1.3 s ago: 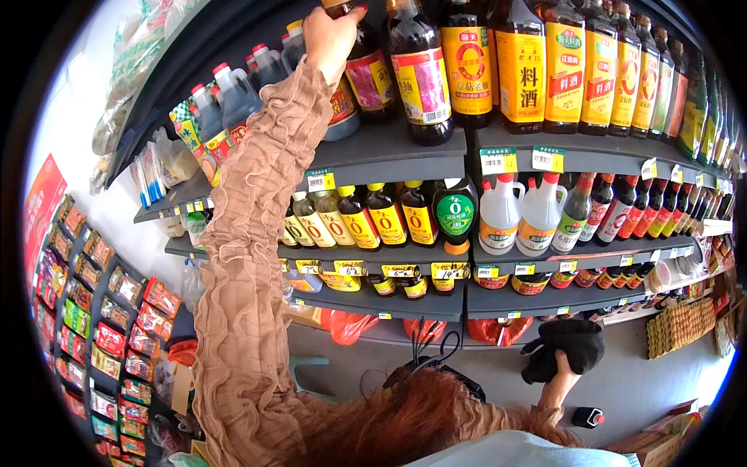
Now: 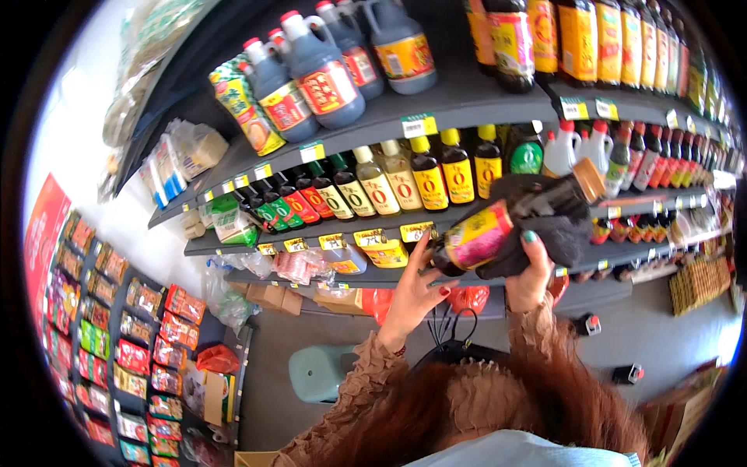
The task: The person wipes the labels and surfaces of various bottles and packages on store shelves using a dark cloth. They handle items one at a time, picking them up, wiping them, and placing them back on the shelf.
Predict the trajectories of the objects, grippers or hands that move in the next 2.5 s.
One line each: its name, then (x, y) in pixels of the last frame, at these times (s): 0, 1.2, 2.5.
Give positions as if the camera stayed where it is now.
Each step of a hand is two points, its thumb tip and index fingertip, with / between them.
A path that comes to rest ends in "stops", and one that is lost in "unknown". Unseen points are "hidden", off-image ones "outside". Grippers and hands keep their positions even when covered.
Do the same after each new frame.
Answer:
dark sauce bottle with pink and yellow label: (504, 222) (445, 265) (461, 225)
dark cloth: (549, 233) (537, 239) (491, 253)
left hand: (449, 282)/(422, 234) (368, 276)/(374, 253) (416, 278)/(413, 262)
right hand: (520, 237)/(523, 213) (551, 212)/(536, 201) (448, 275)/(454, 251)

